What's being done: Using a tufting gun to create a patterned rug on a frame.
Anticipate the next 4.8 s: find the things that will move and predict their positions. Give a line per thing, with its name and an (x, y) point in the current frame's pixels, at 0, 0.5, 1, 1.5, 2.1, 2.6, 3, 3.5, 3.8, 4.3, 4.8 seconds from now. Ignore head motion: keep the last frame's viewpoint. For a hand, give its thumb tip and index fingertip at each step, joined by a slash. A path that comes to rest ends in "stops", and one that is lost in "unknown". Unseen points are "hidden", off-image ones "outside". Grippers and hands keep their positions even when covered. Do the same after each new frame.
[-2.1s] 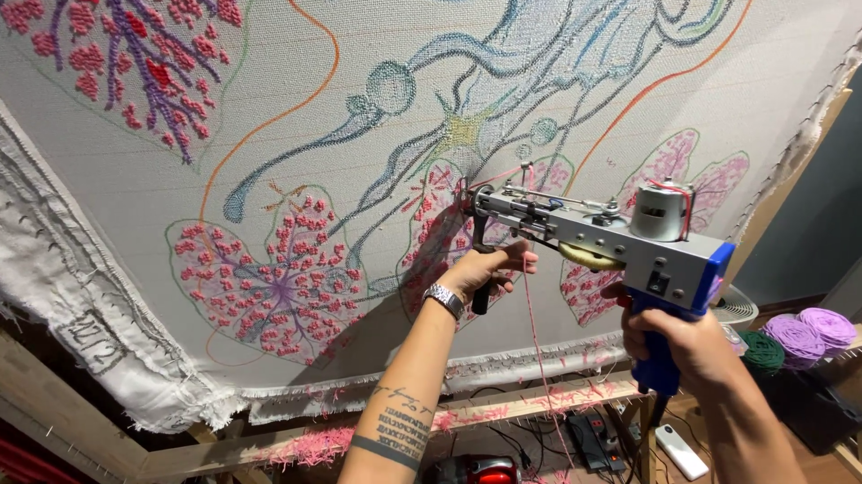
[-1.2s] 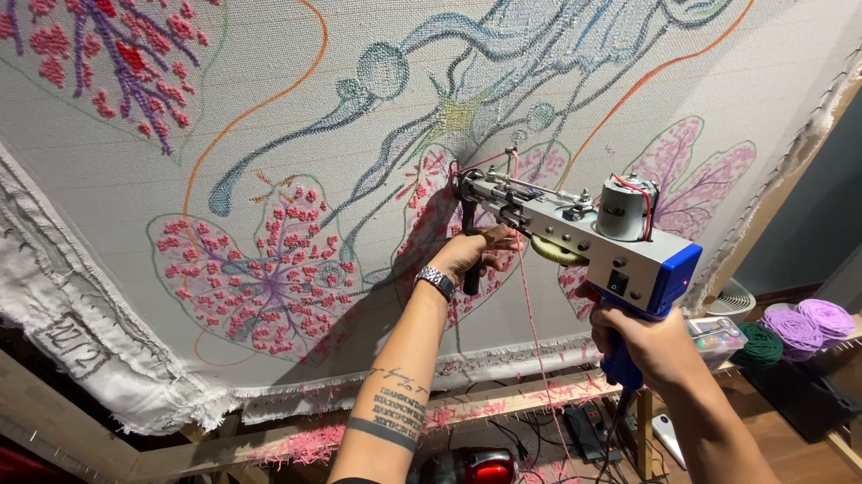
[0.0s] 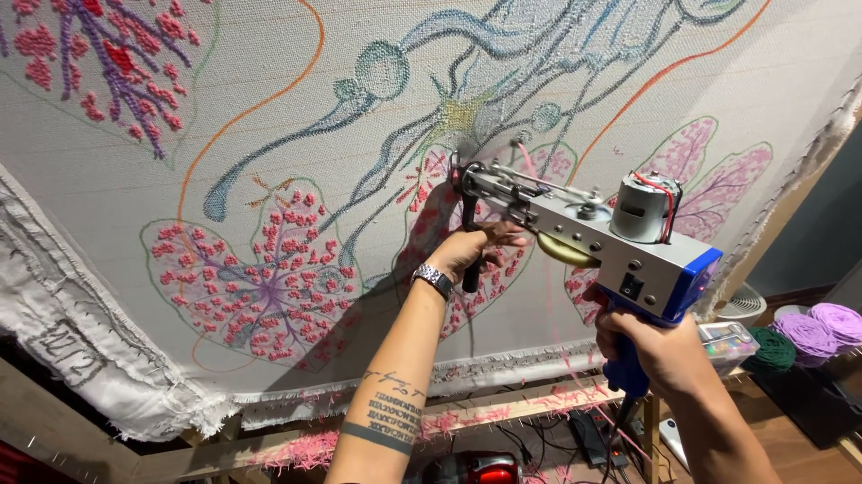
silver and blue tufting gun: (602, 247) (631, 263) (713, 297) (728, 300) (717, 308) (713, 309) (699, 319) (695, 333) (696, 334) (684, 312) (665, 292)
left hand: (506, 229)/(520, 232) (512, 258)/(530, 247) (568, 273)/(585, 272) (471, 205)/(445, 195) (478, 255)/(472, 255) (469, 226)/(465, 226) (556, 310)/(562, 281) (571, 322)/(568, 325) (575, 325)/(577, 322) (565, 300)/(568, 302) (550, 285)/(553, 282)
right hand: (614, 315)/(607, 307) (645, 333)/(634, 313) (731, 392)/(695, 346) (737, 399)/(696, 355) (736, 410)/(695, 362) (733, 413)/(696, 371) (729, 413)/(699, 376) (732, 429)/(700, 385) (735, 428)/(702, 390) (722, 411)/(687, 377) (698, 384)/(683, 383)

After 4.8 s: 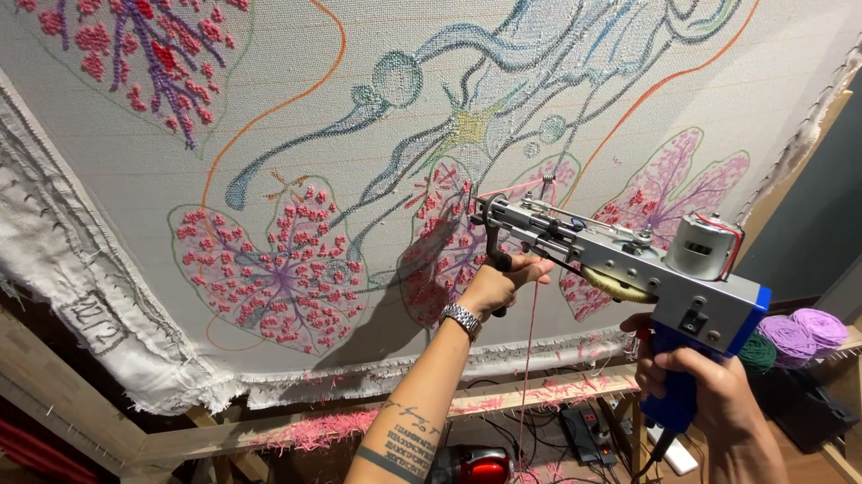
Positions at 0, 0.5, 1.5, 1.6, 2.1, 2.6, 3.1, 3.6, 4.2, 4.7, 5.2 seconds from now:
silver and blue tufting gun: (646, 273) (619, 252) (594, 234) (606, 241) (668, 269) (651, 267) (635, 260) (570, 250) (575, 237) (660, 281) (686, 290)
left hand: (543, 266)/(547, 265) (529, 244)/(533, 250) (520, 225)/(525, 228) (523, 230)/(531, 226) (551, 255)/(562, 259) (549, 276)/(552, 276) (545, 266)/(547, 262) (516, 240)/(513, 242) (511, 227)/(514, 221) (551, 273)/(565, 270) (561, 281)/(572, 278)
right hand: (673, 355)/(661, 356) (624, 328)/(601, 306) (594, 304)/(585, 292) (609, 311)/(601, 297) (691, 354)/(670, 327) (676, 350)/(659, 340) (653, 338)/(641, 329) (582, 317)/(584, 299) (586, 310)/(586, 290) (683, 361)/(674, 330) (713, 383)/(683, 339)

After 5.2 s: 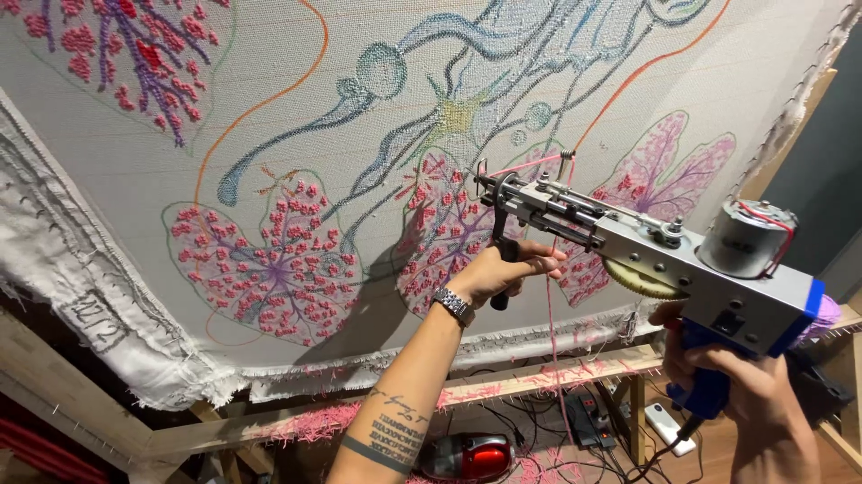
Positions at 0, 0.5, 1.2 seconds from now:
silver and blue tufting gun: (671, 266) (645, 259) (610, 237)
left hand: (549, 263)/(561, 259) (521, 267)/(545, 257) (520, 239)/(526, 243)
right hand: (698, 356)/(670, 315) (670, 345)/(643, 309) (625, 308)/(606, 285)

